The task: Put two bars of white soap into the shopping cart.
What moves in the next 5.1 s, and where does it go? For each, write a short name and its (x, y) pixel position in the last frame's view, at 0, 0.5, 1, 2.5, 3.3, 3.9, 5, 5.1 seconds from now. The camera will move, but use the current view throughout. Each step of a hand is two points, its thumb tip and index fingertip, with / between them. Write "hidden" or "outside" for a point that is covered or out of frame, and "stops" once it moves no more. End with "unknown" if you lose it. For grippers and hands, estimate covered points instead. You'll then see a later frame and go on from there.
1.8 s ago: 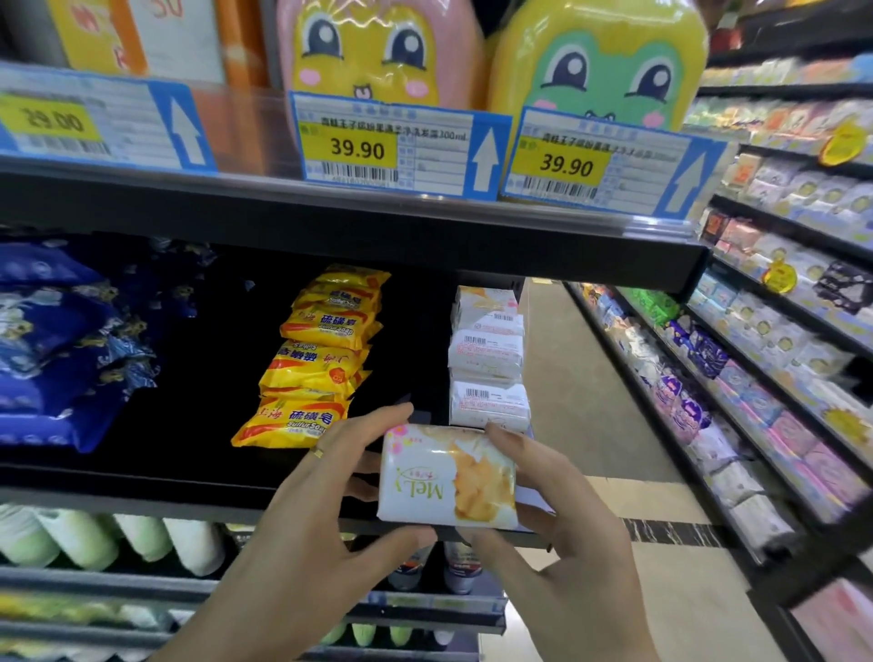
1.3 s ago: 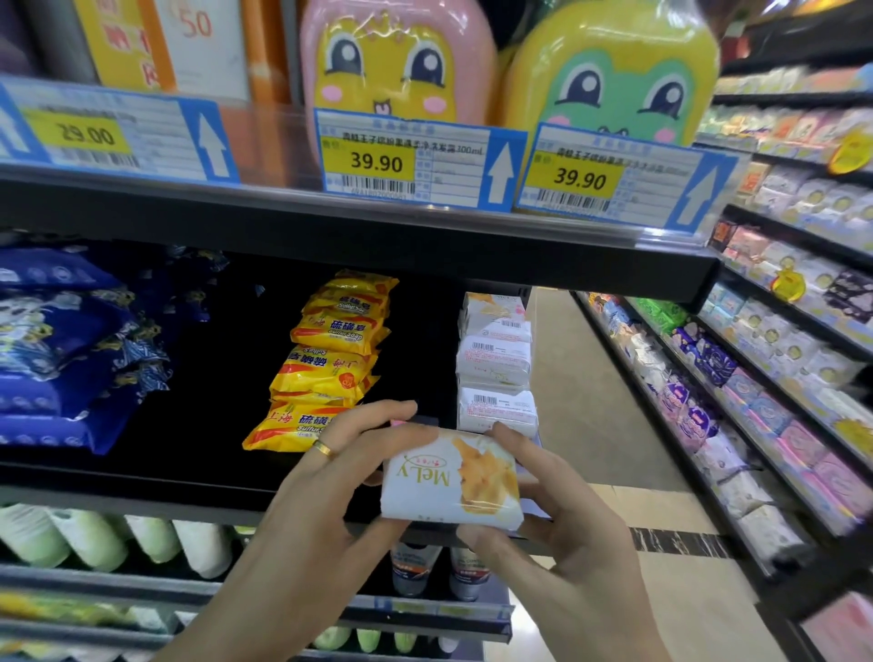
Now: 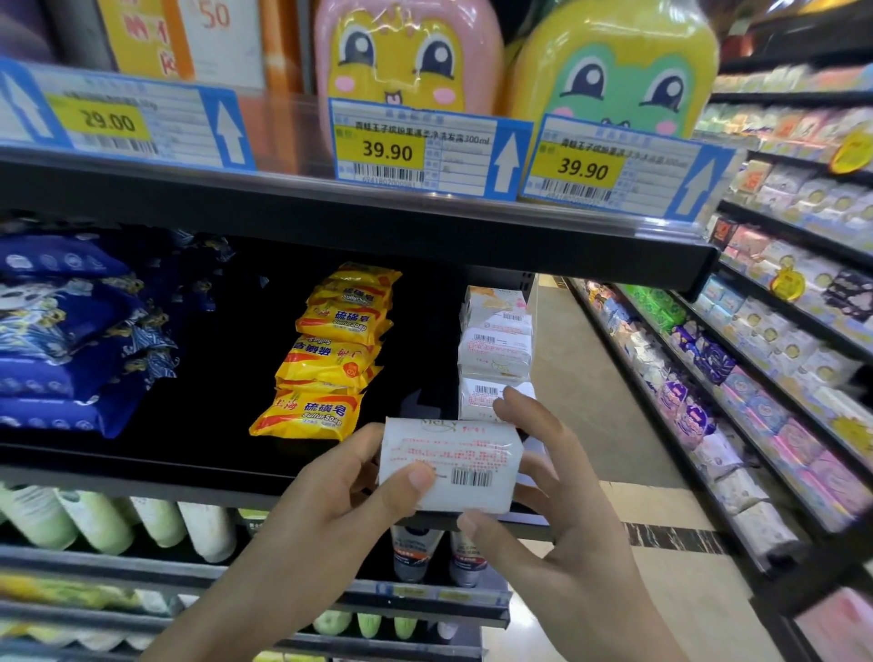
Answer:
white MeLy soap bar: (449, 465) (436, 473) (441, 480) (406, 423) (386, 407) stops
white MeLy soap bar: (494, 399) (494, 399) (494, 399) (494, 399) (494, 399) (498, 422) (439, 458) (440, 459)
left hand: (427, 470)/(443, 436) (409, 452)/(444, 460) (426, 424)/(427, 497) (382, 478)/(380, 411) (361, 490)/(374, 456) (384, 477)/(396, 449) (426, 521)/(405, 400) (427, 525)/(403, 395)
right hand: (465, 531)/(504, 408) (461, 522)/(470, 433) (473, 527)/(465, 464) (409, 452)/(420, 415) (485, 426)/(487, 382) (496, 451)/(496, 416) (466, 500)/(470, 419) (466, 504)/(468, 419)

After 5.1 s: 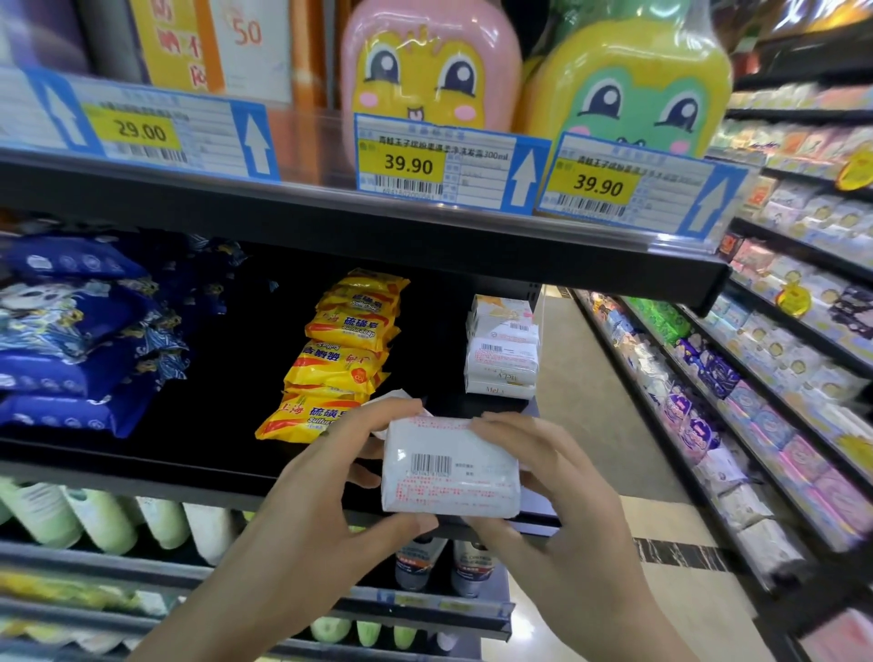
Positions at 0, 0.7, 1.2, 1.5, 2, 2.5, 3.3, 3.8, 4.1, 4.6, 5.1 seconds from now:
white MeLy soap bar: (397, 405) (397, 405) (397, 405) (397, 405) (397, 405) (397, 405) (397, 405) (434, 429) (511, 594) outside outside
white MeLy soap bar: (452, 467) (446, 486) (444, 470) (439, 468) (432, 472) (448, 466) (511, 437) (535, 470) outside hidden hidden
left hand: (435, 533)/(413, 402) (420, 495)/(444, 448) (428, 498)/(426, 443) (428, 477)/(434, 446) (417, 445)/(424, 468) (381, 412)/(428, 502) (387, 453)/(444, 379) (430, 465)/(460, 405) (548, 602)/(555, 516) outside outside
right hand: (473, 513)/(478, 428) (466, 532)/(466, 439) (465, 539)/(493, 416) (465, 539)/(474, 421) (455, 531)/(459, 426) (463, 505)/(476, 435) (514, 462)/(525, 428) (532, 491)/(554, 464) outside unknown

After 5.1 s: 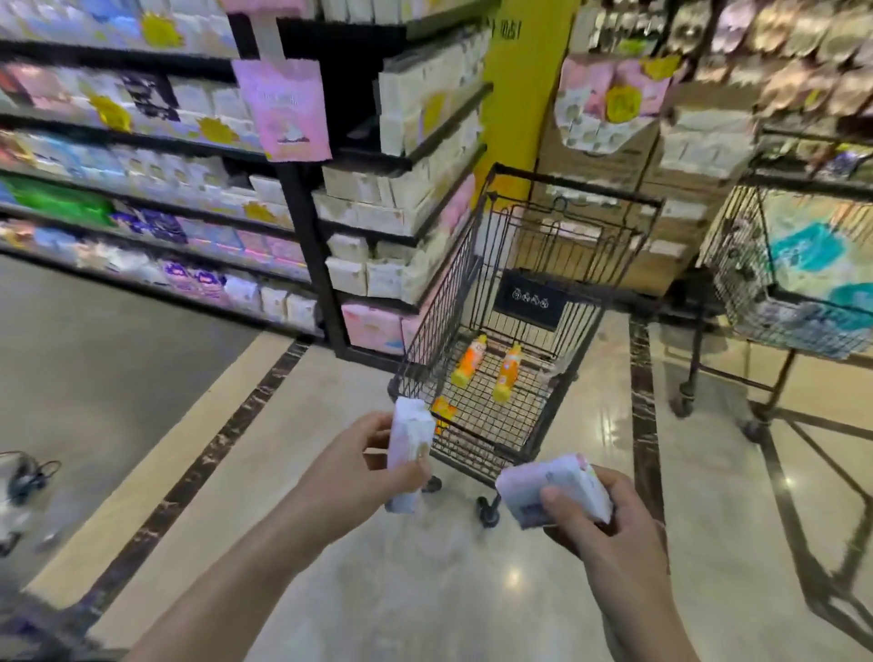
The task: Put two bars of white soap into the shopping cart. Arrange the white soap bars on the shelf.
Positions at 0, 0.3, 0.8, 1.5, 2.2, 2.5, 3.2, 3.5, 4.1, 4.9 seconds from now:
white MeLy soap bar: (409, 453) (436, 340) (462, 363) (466, 413) (461, 411) (461, 411) hidden hidden hidden hidden
white MeLy soap bar: (554, 493) (521, 384) (506, 375) (479, 432) (479, 422) (479, 422) hidden hidden hidden hidden
left hand: (427, 470)/(420, 433) (448, 364)/(436, 350) (471, 379)/(459, 372) (476, 424)/(452, 408) (439, 328)/(444, 326) (387, 296)/(394, 291) outside unknown
right hand: (540, 495)/(562, 475) (517, 395)/(530, 380) (507, 380)/(520, 372) (480, 431)/(489, 428) (489, 327)/(484, 322) (483, 318)/(478, 306) outside unknown

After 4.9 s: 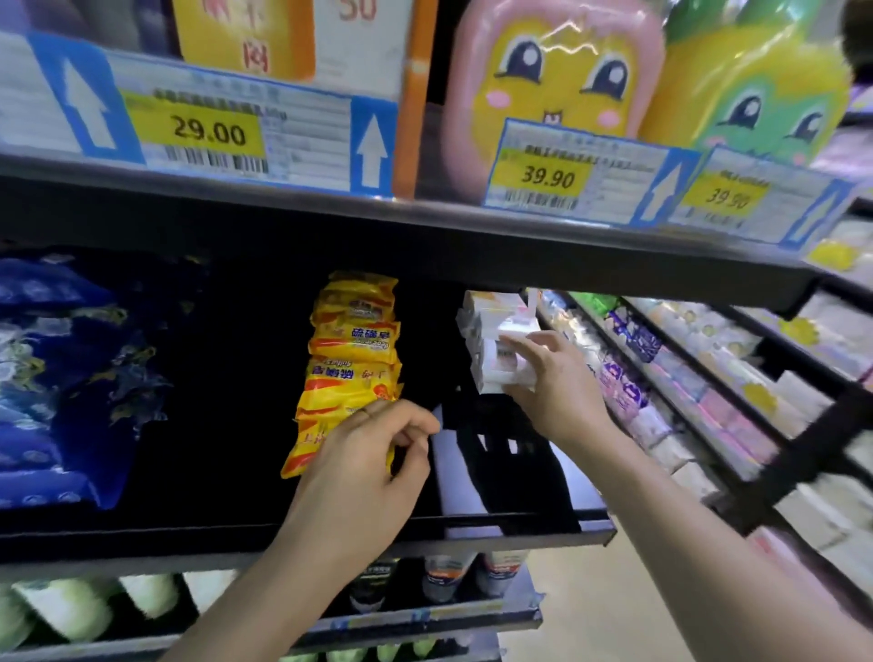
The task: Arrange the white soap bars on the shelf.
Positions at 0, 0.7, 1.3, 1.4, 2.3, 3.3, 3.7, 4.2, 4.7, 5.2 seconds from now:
white MeLy soap bar: (507, 355) (511, 435) (520, 444) (522, 444) (526, 441) (536, 459) (542, 457) (544, 462) (542, 462) (498, 467)
left hand: (421, 443)/(440, 430) (509, 480)/(492, 397) (515, 498)/(497, 390) (511, 506)/(500, 390) (496, 466)/(499, 409) (520, 462)/(501, 420) (520, 520)/(514, 394) (533, 520)/(520, 426) (531, 512)/(523, 429) (477, 491)/(488, 411)
right hand: (509, 384)/(503, 336) (528, 475)/(552, 389) (533, 494)/(538, 417) (532, 490)/(540, 417) (547, 504)/(557, 397) (535, 501)/(549, 405) (544, 495)/(558, 410) (544, 491)/(556, 397) (546, 492)/(558, 395) (515, 500)/(516, 424)

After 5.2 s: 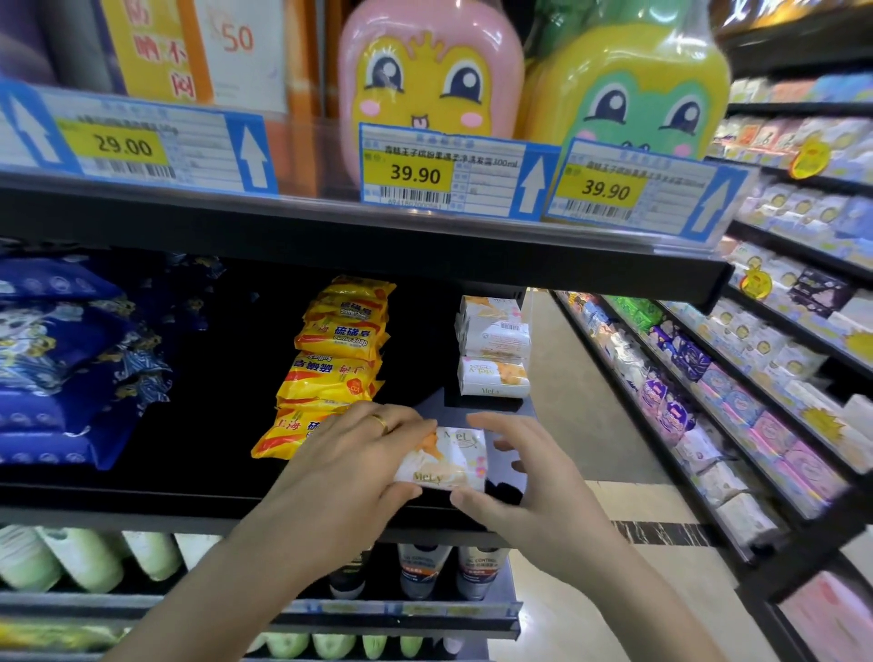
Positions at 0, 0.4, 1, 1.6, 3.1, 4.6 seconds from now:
white MeLy soap bar: (441, 459) (431, 441) (426, 440) stops
white MeLy soap bar: (494, 377) (494, 377) (485, 380) (468, 384) (418, 433) (407, 429)
left hand: (426, 482)/(442, 406) (413, 457)/(428, 398) (413, 452)/(427, 401) (437, 450)/(413, 349) (406, 481)/(411, 371) (409, 432)/(411, 400)
right hand: (455, 492)/(468, 420) (496, 392)/(493, 350) (491, 406)/(487, 370) (472, 423)/(476, 356) (440, 477)/(466, 385) (452, 474)/(434, 411)

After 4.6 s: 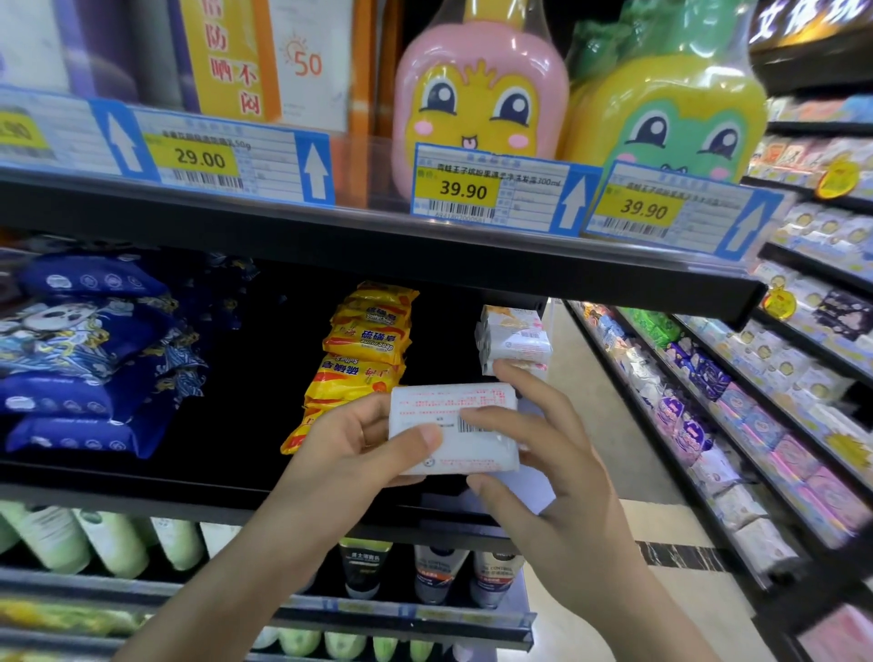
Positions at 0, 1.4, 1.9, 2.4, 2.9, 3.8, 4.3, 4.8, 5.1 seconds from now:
white MeLy soap bar: hidden hidden (446, 415) (437, 353) (422, 363) (428, 370) stops
white MeLy soap bar: (518, 344) (518, 344) (518, 344) (518, 344) (518, 344) (507, 334) (469, 392) (474, 425) (467, 432)
left hand: (440, 434)/(440, 404) (448, 458)/(443, 403) (430, 421)/(433, 404) (397, 410)/(399, 387) (422, 430)/(436, 416) (429, 427)/(447, 414) (468, 428)/(437, 349) (445, 473)/(445, 386) (444, 480)/(438, 382)
right hand: (479, 477)/(466, 415) (503, 430)/(475, 428) (446, 499)/(447, 397) (460, 400)/(454, 357) (439, 401)/(433, 375) (513, 351)/(504, 327) (480, 430)/(471, 382) (484, 480)/(513, 386) (480, 489)/(510, 394)

